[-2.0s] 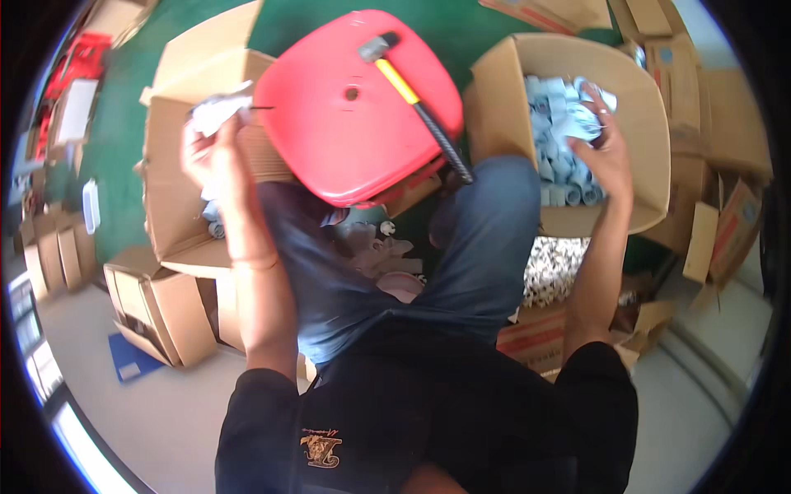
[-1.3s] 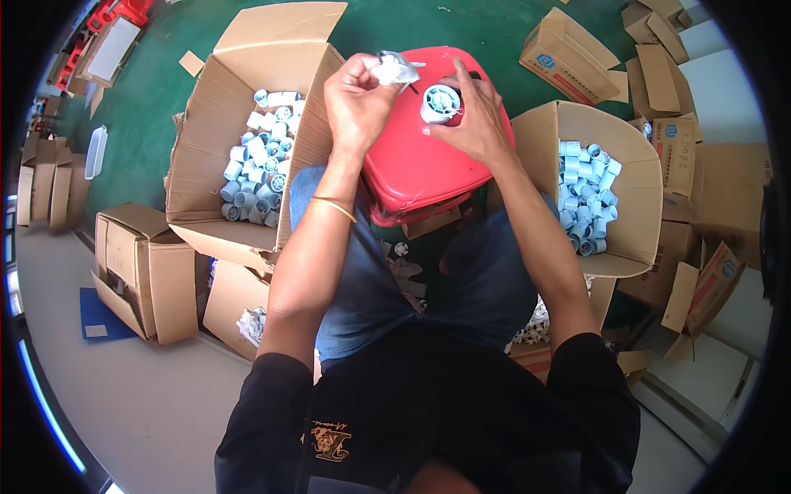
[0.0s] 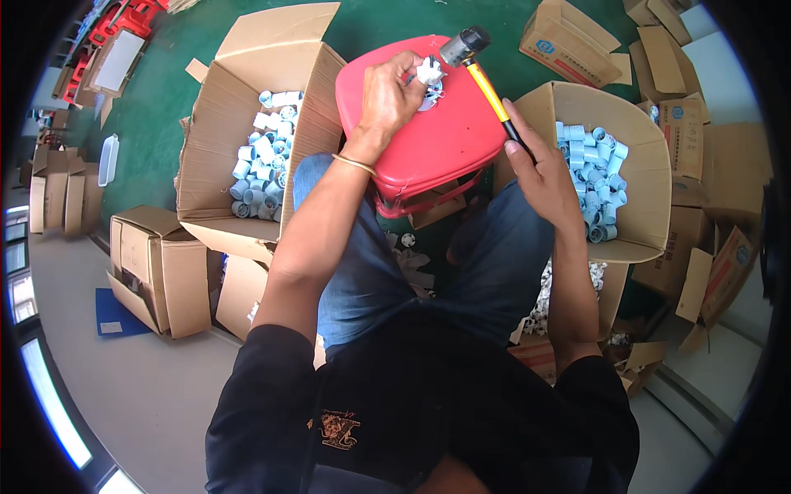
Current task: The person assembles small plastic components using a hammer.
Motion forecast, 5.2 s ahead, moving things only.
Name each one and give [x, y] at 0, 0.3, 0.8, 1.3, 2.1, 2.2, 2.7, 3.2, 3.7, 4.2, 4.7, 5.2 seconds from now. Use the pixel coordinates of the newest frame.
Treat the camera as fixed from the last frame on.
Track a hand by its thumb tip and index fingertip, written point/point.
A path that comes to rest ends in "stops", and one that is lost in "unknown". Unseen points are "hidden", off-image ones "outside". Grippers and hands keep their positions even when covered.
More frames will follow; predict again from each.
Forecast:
hammer with yellow and black handle: [494, 101] [557, 59] [505, 92] [470, 121] stops
metal hex key wrapped in white cloth: [428, 73] [429, 73] [422, 80] [210, 131] [203, 145] [204, 141] [287, 133] [297, 135] [288, 137] [282, 142] [273, 145] [200, 175]
light blue plastic socket: [429, 96] [429, 96] [429, 96] [233, 123] [223, 131] [226, 129] [312, 144] [311, 165] [306, 167] [301, 164] [303, 147] [231, 163]
left hand: [421, 80]/[424, 72] [422, 83]/[423, 75] [416, 85]/[419, 79] [214, 134]/[217, 125] [204, 145]/[204, 137] [207, 140]/[208, 132] [296, 134]/[301, 109] [308, 143]/[315, 118] [303, 144]/[302, 120] [302, 150]/[299, 124] [290, 154]/[283, 124] [214, 164]/[212, 150]
right hand: [515, 145]/[508, 107] [543, 131]/[531, 79] [518, 135]/[514, 98] [512, 153]/[508, 122] [602, 210]/[602, 194] [613, 200]/[618, 181] [321, 172]/[309, 93] [321, 177]/[290, 128] [315, 178]/[285, 132] [315, 180]/[289, 131] [350, 165]/[336, 131] [337, 362]/[305, 380]

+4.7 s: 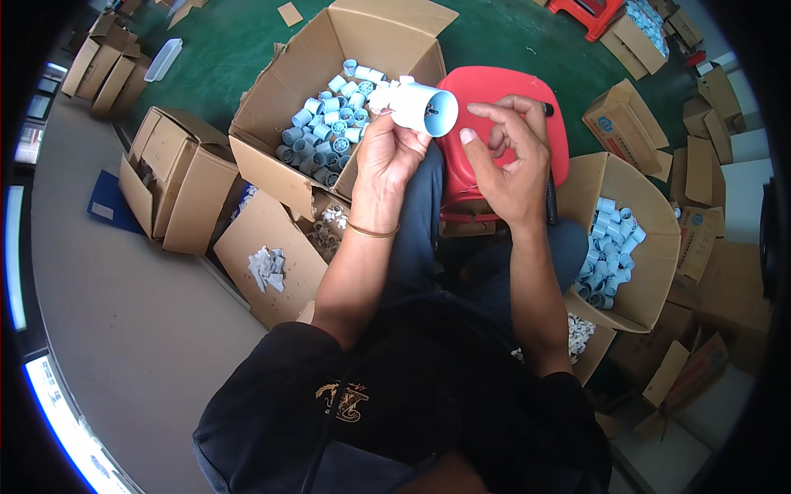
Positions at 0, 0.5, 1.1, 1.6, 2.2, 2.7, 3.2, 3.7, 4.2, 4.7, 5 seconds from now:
hammer with yellow and black handle: [550, 173] [550, 173] [550, 173] [550, 173] [550, 173] [550, 173] [550, 173] [550, 173] [550, 173] [550, 173] [540, 155]
metal hex key wrapped in white cloth: [384, 99] [295, 93] [248, 52] [258, 131] [300, 121] [369, 87] [383, 88] [417, 101] [424, 97] [458, 79] [506, 84]
light blue plastic socket: [426, 110] [340, 93] [279, 62] [293, 138] hidden hidden hidden hidden hidden hidden hidden
light blue plastic socket: hidden hidden hidden hidden hidden [593, 274] [618, 241] [531, 126] [528, 114] [518, 120] [518, 120]
left hand: [399, 114]/[400, 87] [315, 88]/[317, 77] [252, 56]/[242, 54] [265, 134]/[250, 135] [305, 124]/[296, 107] [386, 92]/[377, 80] [394, 96]/[390, 78] [425, 105]/[414, 90] [436, 103]/[424, 91] [470, 89]/[461, 75] [506, 93]/[502, 86]
right hand: [467, 141]/[472, 110] [449, 284]/[431, 285] [435, 275]/[438, 246] [300, 160]/[290, 126] [520, 132]/[520, 109] [583, 282]/[597, 279] [608, 249]/[623, 242] [534, 144]/[539, 110] [536, 132]/[538, 99] [536, 140]/[555, 102] [541, 191]/[559, 165]

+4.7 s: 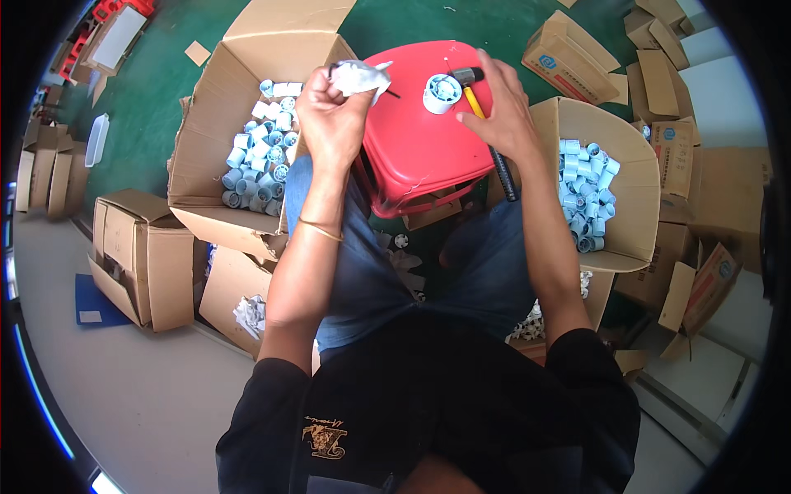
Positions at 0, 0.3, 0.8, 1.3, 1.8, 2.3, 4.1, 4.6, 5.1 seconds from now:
hammer with yellow and black handle: [482, 123] [485, 124] [487, 127] [521, 124] [486, 128] stops
metal hex key wrapped in white cloth: [358, 78] [419, 60] [428, 67] [449, 87] [347, 50] [104, 113] [378, 68] [316, 82] [293, 82]
light blue plastic socket: [441, 94] [441, 94] [441, 94] [441, 94] [383, 71] hidden hidden hidden hidden
light blue plastic socket: hidden hidden hidden hidden hidden hidden [446, 110] [394, 45] hidden
left hand: [376, 83]/[361, 73] [422, 70]/[415, 65] [430, 76]/[427, 71] [437, 91]/[440, 84] [361, 60]/[358, 47] [115, 104]/[106, 114] [384, 73]/[371, 67] [323, 81]/[314, 82] [292, 80]/[299, 78]
right hand: [472, 109]/[482, 61] [494, 161]/[506, 127] [492, 163]/[493, 134] [528, 163]/[526, 130] [490, 164]/[488, 140] [586, 183]/[585, 177] [451, 105]/[453, 121] [408, 55]/[406, 39] [567, 145]/[569, 130]

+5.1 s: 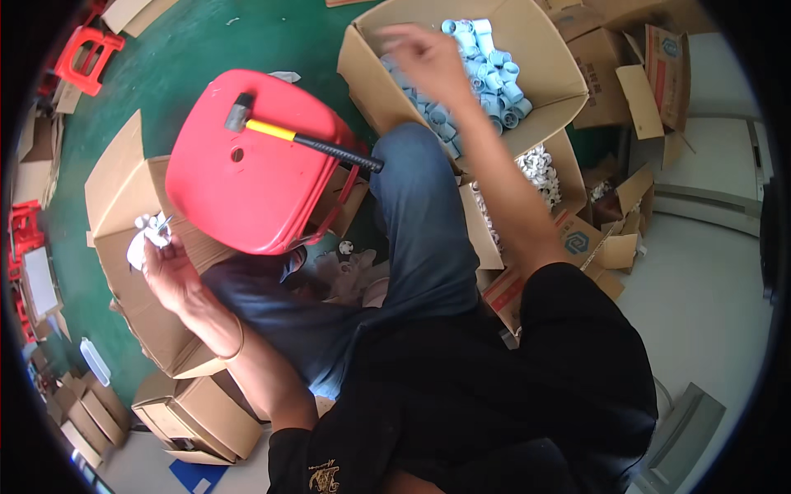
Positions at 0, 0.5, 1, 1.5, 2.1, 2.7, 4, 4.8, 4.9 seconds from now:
hammer with yellow and black handle: [294, 137] [294, 137] [294, 137] [294, 137] [294, 137] [294, 137] [235, 20] [318, 49] [327, 16]
metal hex key wrapped in white cloth: [148, 238] [149, 230] [166, 212] [158, 219] [171, 174] [209, 142] [234, 120] [248, 119] [249, 124]
light blue plastic socket: hidden [439, 114] [403, 46] [177, 292] [217, 159] [230, 155] stops
left hand: [146, 240]/[150, 229] [147, 231]/[151, 223] [166, 214]/[165, 207] [164, 211]/[162, 219] [179, 177]/[172, 183] [219, 149]/[205, 143] [235, 137]/[232, 131] [248, 138]/[243, 128] [246, 138]/[242, 128]
right hand: [399, 61]/[388, 45] [431, 128]/[434, 108] [405, 61]/[398, 18] [215, 240]/[175, 196] [256, 148]/[228, 117] [301, 137]/[285, 94] [284, 101]/[204, 50] [354, 95]/[316, 54] [359, 68]/[312, 16]

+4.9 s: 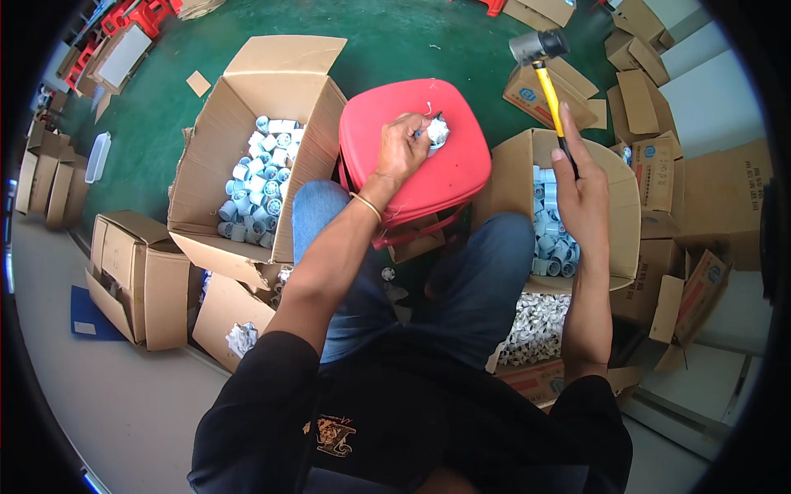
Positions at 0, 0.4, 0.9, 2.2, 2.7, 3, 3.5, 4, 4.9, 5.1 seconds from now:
hammer with yellow and black handle: [557, 123] [487, 142] [544, 116] [513, 170] [508, 201] [505, 198] [546, 103] [551, 86] [465, 158] [462, 165]
metal hex key wrapped in white cloth: [438, 130] [437, 129] [433, 132] [422, 115] [422, 110] [419, 112] [429, 117] [432, 119] [265, 107] [206, 139]
light blue plastic socket: [434, 144] [434, 144] [434, 144] [434, 144] [434, 144] [434, 144] [434, 144] [434, 144] [286, 100] [220, 131]
left hand: [427, 136]/[432, 128] [428, 136]/[436, 124] [425, 136]/[434, 127] [419, 122]/[429, 114] [421, 114]/[429, 108] [417, 117]/[425, 112] [422, 124]/[433, 116] [420, 128]/[432, 118] [266, 106]/[272, 92] [214, 133]/[218, 116]
right hand: [552, 160]/[551, 117] [502, 183]/[492, 142] [544, 154]/[542, 109] [511, 205]/[511, 167] [503, 232]/[503, 195] [500, 227]/[499, 192] [521, 147]/[517, 102] [540, 127]/[537, 81] [471, 176]/[466, 151] [492, 189]/[490, 160]

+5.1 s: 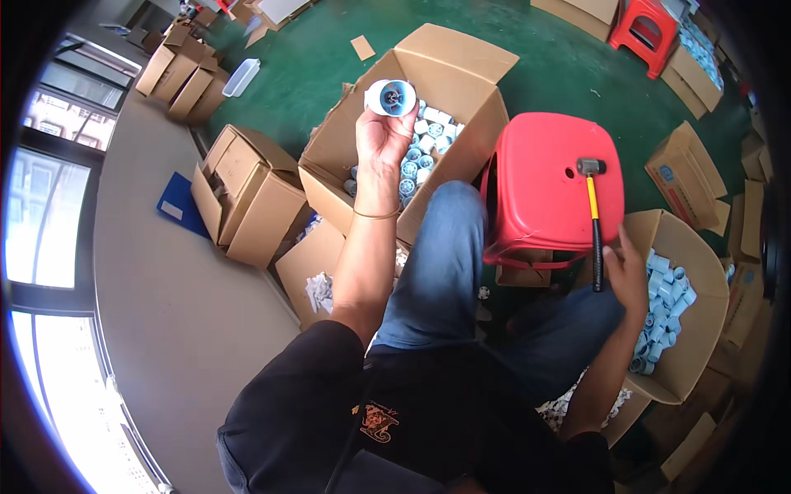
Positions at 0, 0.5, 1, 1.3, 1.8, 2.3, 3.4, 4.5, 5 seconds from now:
metal hex key wrapped in white cloth: [374, 99] [299, 77] [516, 127] [503, 117] [505, 116] [508, 112] [577, 137] stops
light blue plastic socket: hidden hidden hidden [614, 279] [653, 244] [585, 167] [578, 171] stops
left hand: [384, 96]/[392, 83] [311, 84]/[311, 84] [507, 122]/[513, 131] [498, 121]/[503, 130] [506, 117]/[512, 116] [509, 115]/[515, 114] [577, 143]/[581, 137] [580, 149]/[586, 146] [576, 147]/[583, 144]
right hand: [612, 255]/[621, 228] [656, 335]/[666, 320] [606, 306]/[617, 293] [599, 285]/[615, 274] [642, 258]/[660, 247] [578, 185]/[591, 176] [586, 250]/[606, 225] unknown

